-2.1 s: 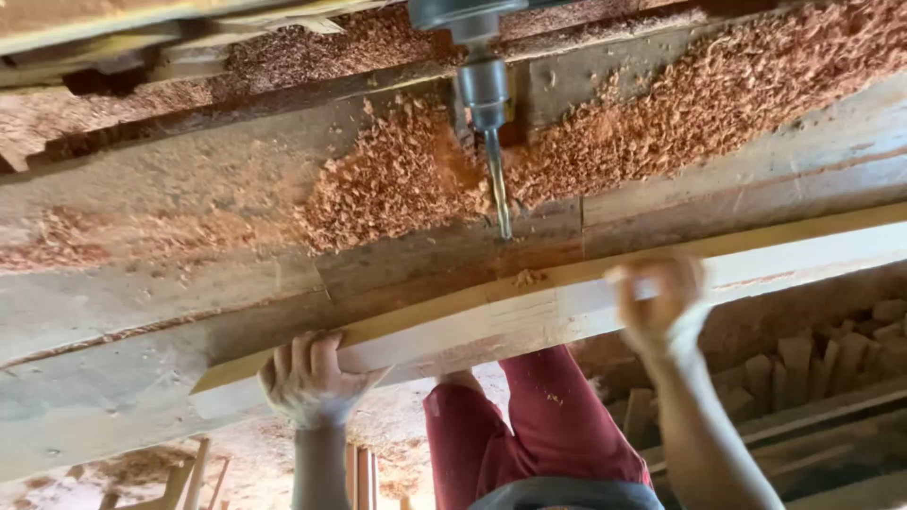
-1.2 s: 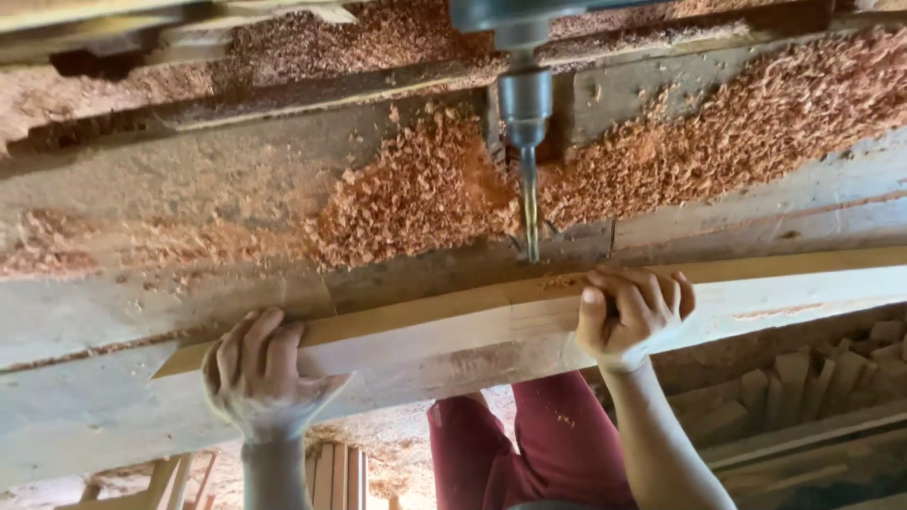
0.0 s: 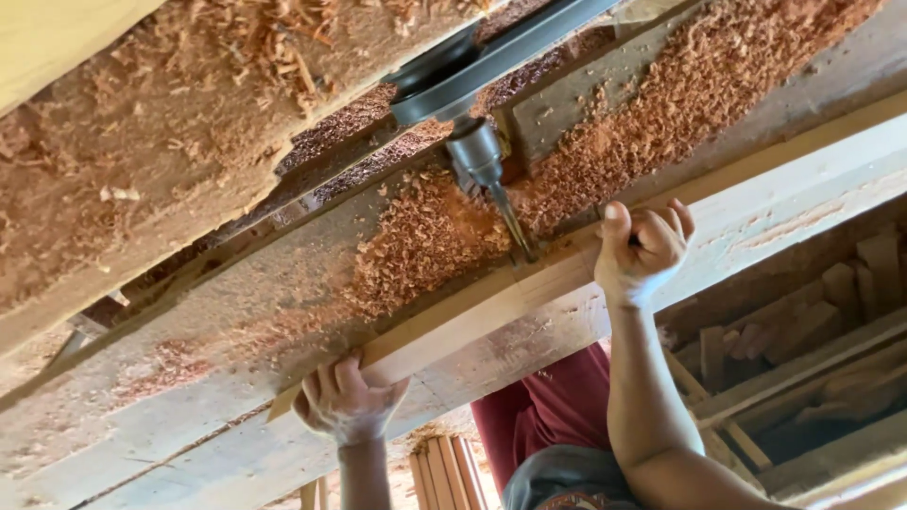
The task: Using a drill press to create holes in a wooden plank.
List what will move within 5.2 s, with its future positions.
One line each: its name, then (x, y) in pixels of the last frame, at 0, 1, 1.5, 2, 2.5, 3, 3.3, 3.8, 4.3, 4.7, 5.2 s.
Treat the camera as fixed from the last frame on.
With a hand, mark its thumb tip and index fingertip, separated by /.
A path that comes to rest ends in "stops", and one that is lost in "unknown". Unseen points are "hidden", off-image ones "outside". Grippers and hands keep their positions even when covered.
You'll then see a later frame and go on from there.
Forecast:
long wooden plank: (567, 268) (572, 258) (578, 257) (582, 261) (575, 263) (579, 259) (582, 258) (580, 268) (577, 272) (580, 261) (583, 254)
left hand: (406, 367)/(358, 361) (410, 368)/(358, 366) (402, 366)/(353, 361) (415, 346)/(364, 357) (407, 349)/(359, 357) (415, 359)/(365, 362) (407, 354)/(358, 363) (407, 363)/(362, 375) (419, 368)/(370, 388) (400, 347)/(352, 370) (391, 352)/(348, 360)
right hand: (614, 206)/(608, 246) (612, 198)/(625, 240) (613, 207)/(620, 232) (643, 218)/(654, 207) (640, 218)/(649, 209) (639, 215)/(651, 206) (646, 212)/(658, 203) (640, 224)/(651, 211) (641, 223)/(652, 207) (646, 218)/(656, 206) (648, 210)/(657, 206)

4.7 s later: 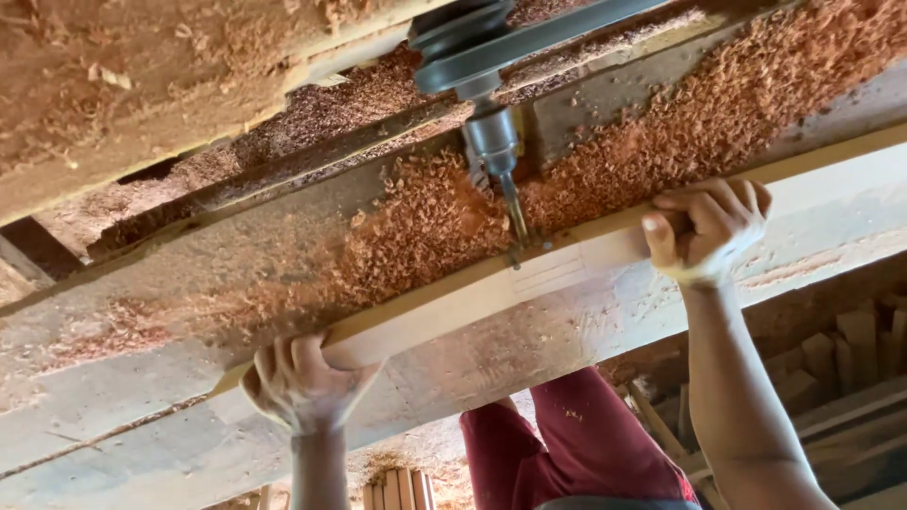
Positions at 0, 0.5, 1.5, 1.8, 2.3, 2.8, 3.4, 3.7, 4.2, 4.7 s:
long wooden plank: (578, 256) (582, 250) (579, 254) (577, 251) (583, 246) (577, 247) (600, 314) (588, 325) (577, 299) (569, 277)
left hand: (379, 333)/(323, 352) (367, 338)/(320, 342) (376, 338)/(325, 350) (380, 336)/(324, 344) (368, 358)/(307, 353) (365, 359)/(308, 355) (429, 391)/(377, 385) (433, 396)/(387, 388) (412, 365)/(378, 363) (411, 360)/(363, 342)
right hand: (651, 215)/(660, 209) (654, 208)/(660, 210) (656, 206)/(664, 211) (647, 208)/(661, 209) (635, 192)/(655, 212) (625, 200)/(645, 215) (646, 266)/(650, 269) (594, 309)/(583, 299) (587, 280)/(599, 285) (579, 252)/(594, 260)

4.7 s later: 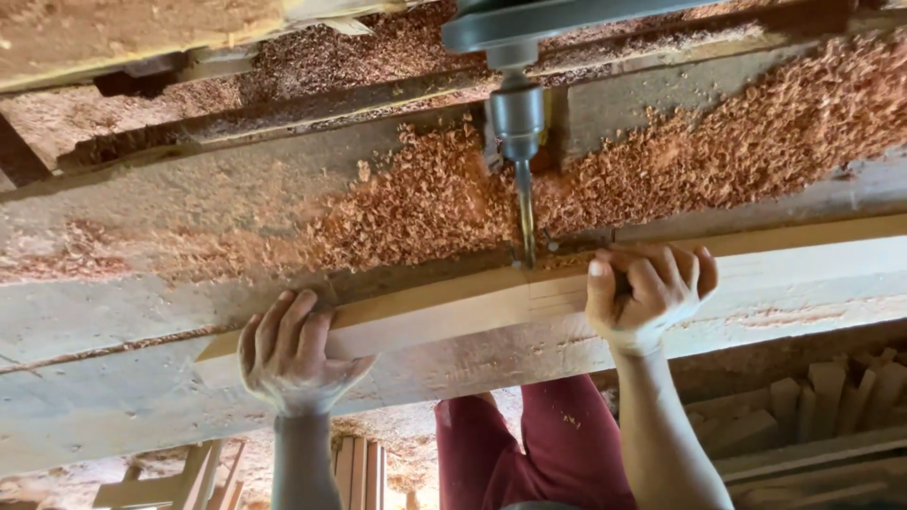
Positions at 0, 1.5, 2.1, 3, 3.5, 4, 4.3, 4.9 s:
long wooden plank: (574, 288) (591, 272) (595, 269) (597, 277) (587, 275) (592, 272) stops
left hand: (384, 347)/(334, 318) (389, 345)/(333, 330) (377, 336)/(321, 319) (375, 336)/(322, 325) (375, 349)/(321, 316) (380, 348)/(322, 318) (382, 343)/(324, 312) (384, 326)/(324, 310)
right hand: (591, 262)/(602, 274) (660, 221)/(632, 259) (672, 214)/(650, 252) (658, 251)/(672, 248) (645, 255)/(658, 257) (656, 249)/(667, 246) (653, 245)/(665, 244) (661, 241)/(670, 241)

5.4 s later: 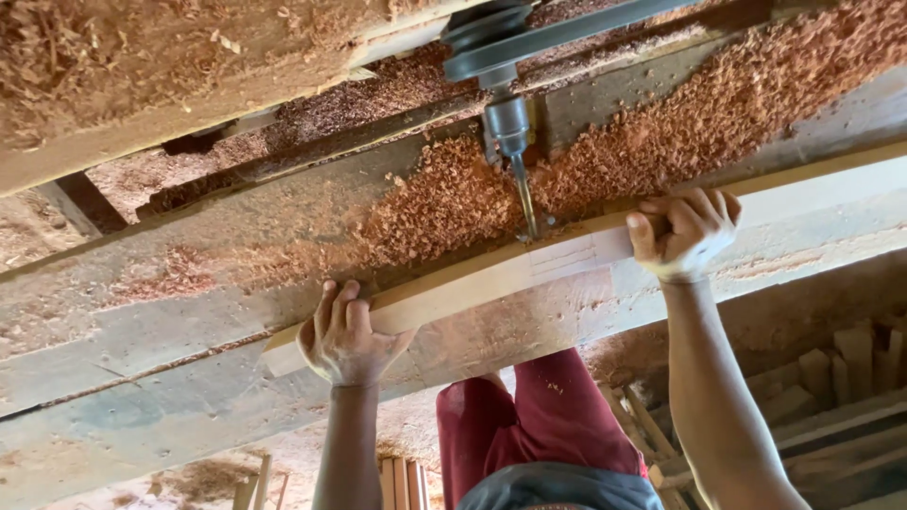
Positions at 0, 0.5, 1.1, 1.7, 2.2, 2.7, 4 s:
left hand: (419, 313)/(365, 309) (372, 298)/(369, 312) (404, 310)/(362, 311) (415, 310)/(365, 310) (361, 307)/(368, 315) (366, 299)/(365, 309) (390, 307)/(368, 314)
right hand: (633, 213)/(647, 218) (627, 213)/(644, 215) (621, 211)/(639, 206) (632, 210)/(647, 225) (625, 204)/(641, 207) (614, 218)/(638, 231) (615, 207)/(636, 216)

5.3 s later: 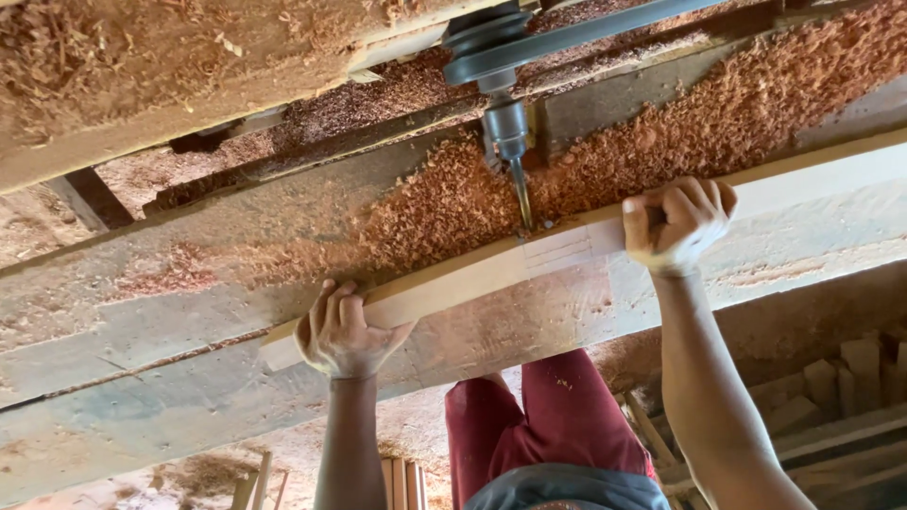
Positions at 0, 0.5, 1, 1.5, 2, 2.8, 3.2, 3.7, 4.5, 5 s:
long wooden plank: (587, 238) (593, 235) (594, 243) (592, 248) (586, 263) (586, 254) (574, 254) (586, 243) (588, 260) (542, 267)
left hand: (356, 298)/(368, 305) (419, 331)/(361, 314) (414, 318)/(362, 310) (422, 325)/(367, 320) (381, 291)/(351, 294) (493, 296)/(453, 269) (469, 302)/(446, 271) (448, 314)/(412, 284) (482, 307)/(429, 286) (445, 324)/(403, 296)
right hand: (628, 193)/(648, 213) (624, 185)/(646, 206) (633, 202)/(655, 227) (634, 202)/(657, 226) (633, 235)/(648, 250) (799, 209)/(774, 197) (790, 204)/(755, 199) (756, 189)/(731, 194) (779, 215)/(776, 208) (739, 208)/(711, 207)

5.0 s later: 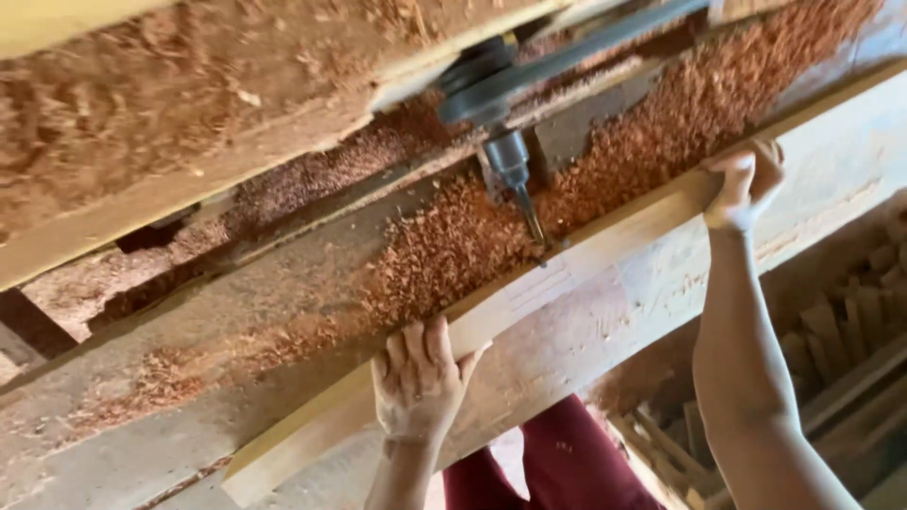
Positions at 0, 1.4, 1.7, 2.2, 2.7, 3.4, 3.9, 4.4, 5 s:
long wooden plank: (572, 261) (522, 346) (537, 352) (531, 331) (527, 311) (519, 295) (529, 287) (536, 281) (535, 281)
left hand: (488, 342)/(437, 321) (337, 491)/(255, 478) (389, 461)/(334, 465) (431, 414)/(374, 393) (449, 351)/(409, 348) (457, 350)/(408, 341) (459, 354)/(404, 339) (463, 352)/(405, 337) (456, 354)/(401, 340)
right hand: (747, 164)/(709, 174) (638, 288)/(631, 273) (687, 237)/(688, 253) (613, 269)/(606, 278) (614, 243)/(625, 268) (635, 214)/(608, 249) (638, 213)/(613, 246) (641, 215)/(613, 239) (646, 220)/(616, 237)

